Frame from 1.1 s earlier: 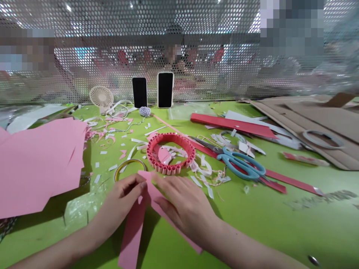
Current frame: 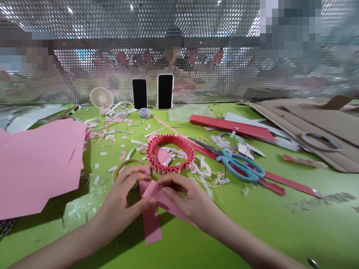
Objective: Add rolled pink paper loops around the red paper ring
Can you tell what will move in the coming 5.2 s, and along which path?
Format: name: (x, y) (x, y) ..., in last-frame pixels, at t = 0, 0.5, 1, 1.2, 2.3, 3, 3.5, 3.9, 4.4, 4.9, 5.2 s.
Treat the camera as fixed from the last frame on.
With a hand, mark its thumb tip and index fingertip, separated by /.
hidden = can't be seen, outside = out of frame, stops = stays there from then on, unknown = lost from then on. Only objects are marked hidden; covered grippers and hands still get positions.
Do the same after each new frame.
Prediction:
long pink paper strip: (168, 201) (168, 170) (171, 194) (160, 227) (159, 230) (154, 229) (159, 225) (165, 226) (160, 228) (160, 225) (161, 223)
left hand: (153, 193)/(154, 182) (147, 185)/(145, 186) (146, 230)/(154, 172) (160, 197)/(160, 199) (153, 190)/(157, 199) (157, 191)/(154, 198) (156, 194)/(158, 196) (156, 195)/(156, 198) (158, 194)/(157, 197) (156, 196)/(158, 197) (153, 196)/(157, 194)
right hand: (165, 190)/(155, 187) (184, 159)/(182, 163) (182, 170)/(180, 168) (162, 196)/(156, 187) (160, 192)/(154, 192) (157, 196)/(150, 195) (158, 194)/(153, 193) (157, 193)/(153, 192) (156, 193)/(157, 193) stops

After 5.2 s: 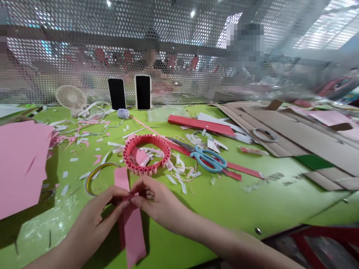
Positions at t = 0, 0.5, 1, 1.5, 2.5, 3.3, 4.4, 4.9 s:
long pink paper strip: (134, 228) (136, 228) (131, 221) (132, 214) (132, 203) (133, 201) (164, 160) (152, 182)
red paper ring with pink loops: (147, 154) (147, 154) (147, 154) (147, 154) (147, 154) (147, 154) (137, 151) (141, 169)
left hand: (127, 201)/(132, 198) (129, 197)/(132, 195) (129, 199)/(130, 199) (127, 201)/(130, 200) (128, 198)/(131, 200) (125, 203)/(133, 204) (146, 168)/(140, 169) (140, 165)/(139, 193)
right hand: (130, 199)/(131, 197) (130, 199)/(133, 198) (131, 199)/(134, 197) (132, 200)/(130, 201) (130, 199)/(132, 198) (136, 201)/(126, 203) (165, 168)/(159, 155) (146, 198)/(143, 176)

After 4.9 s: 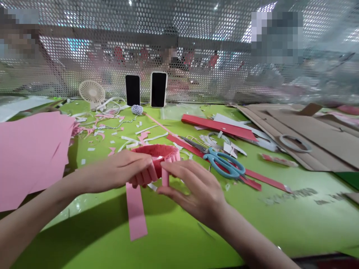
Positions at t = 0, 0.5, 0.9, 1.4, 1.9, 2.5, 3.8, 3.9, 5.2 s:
long pink paper strip: (165, 176) (162, 176) (162, 177) (163, 179) (165, 174) (165, 175) (162, 172) stops
red paper ring with pink loops: (154, 162) (157, 167) (156, 167) (157, 168) (157, 169) (158, 169) (161, 169) stops
left hand: (154, 158)/(151, 185) (161, 168)/(159, 189) (162, 180)/(159, 189) (163, 185)/(155, 191) (160, 180)/(159, 186) (162, 178)/(159, 182) (156, 182)/(160, 161) (157, 181)/(161, 154) (157, 183)/(162, 157)
right hand: (158, 190)/(156, 169) (158, 187)/(157, 164) (157, 190)/(157, 169) (159, 187)/(154, 172) (158, 194)/(153, 163) (159, 186)/(153, 163) (162, 184)/(160, 161) (163, 181)/(162, 153) (164, 187)/(164, 160)

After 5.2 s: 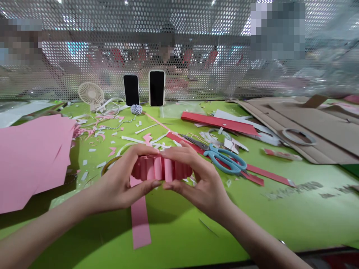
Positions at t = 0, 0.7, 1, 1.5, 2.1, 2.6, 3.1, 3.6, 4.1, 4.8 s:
long pink paper strip: (158, 169) (160, 168) (159, 169) (159, 167) (159, 169) (158, 172) (159, 178) hidden hidden hidden
red paper ring with pink loops: (161, 167) (161, 166) (161, 166) (162, 165) (162, 166) (162, 167) (159, 163) (162, 153) (156, 156) (155, 155)
left hand: (155, 181)/(159, 155) (157, 180)/(155, 158) (157, 183)/(154, 160) (158, 180)/(157, 155) (157, 176)/(163, 161) (158, 181)/(159, 159) (160, 180)/(152, 172) (152, 173)/(146, 171) (149, 173)/(145, 180) (146, 171)/(143, 178)
right hand: (162, 184)/(161, 158) (162, 180)/(163, 156) (160, 181)/(158, 159) (166, 175)/(162, 143) (166, 174)/(158, 157) (160, 188)/(157, 154) (161, 181)/(162, 174) (158, 182)/(162, 180) (158, 184)/(162, 183) (161, 178)/(162, 181)

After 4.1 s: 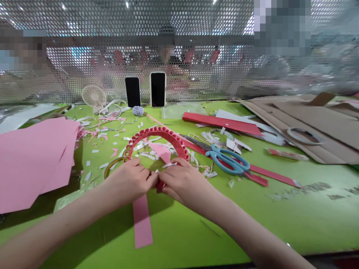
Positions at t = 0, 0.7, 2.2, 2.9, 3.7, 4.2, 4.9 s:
red paper ring with pink loops: (157, 157) (157, 155) (145, 152) (168, 143) stops
thin tape roll with yellow core: (118, 170) (118, 170) (118, 170) (122, 172) (147, 167) (142, 161) (145, 167)
left hand: (151, 173)/(147, 180) (147, 171)/(144, 178) (127, 147)/(126, 152) (131, 170)/(123, 176) (152, 175)/(155, 173) (150, 176)/(154, 172) (148, 173)/(155, 178)
right hand: (159, 185)/(164, 183) (162, 178)/(163, 181) (169, 174)/(155, 174) (177, 158)/(167, 152) (155, 177)/(148, 160) (156, 178)/(151, 168) (156, 183)/(153, 193)

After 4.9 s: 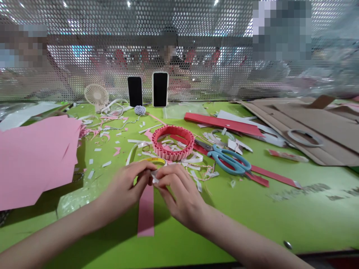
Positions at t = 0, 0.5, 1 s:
thin tape roll with yellow core: (150, 165) (150, 162) (140, 147)
small piece of white tape: (154, 179) (155, 178) (150, 196)
left hand: (152, 171)/(159, 177) (153, 163)/(156, 156) (134, 149)/(139, 146)
right hand: (161, 181)/(158, 191) (161, 183)/(157, 190) (159, 196)/(154, 205)

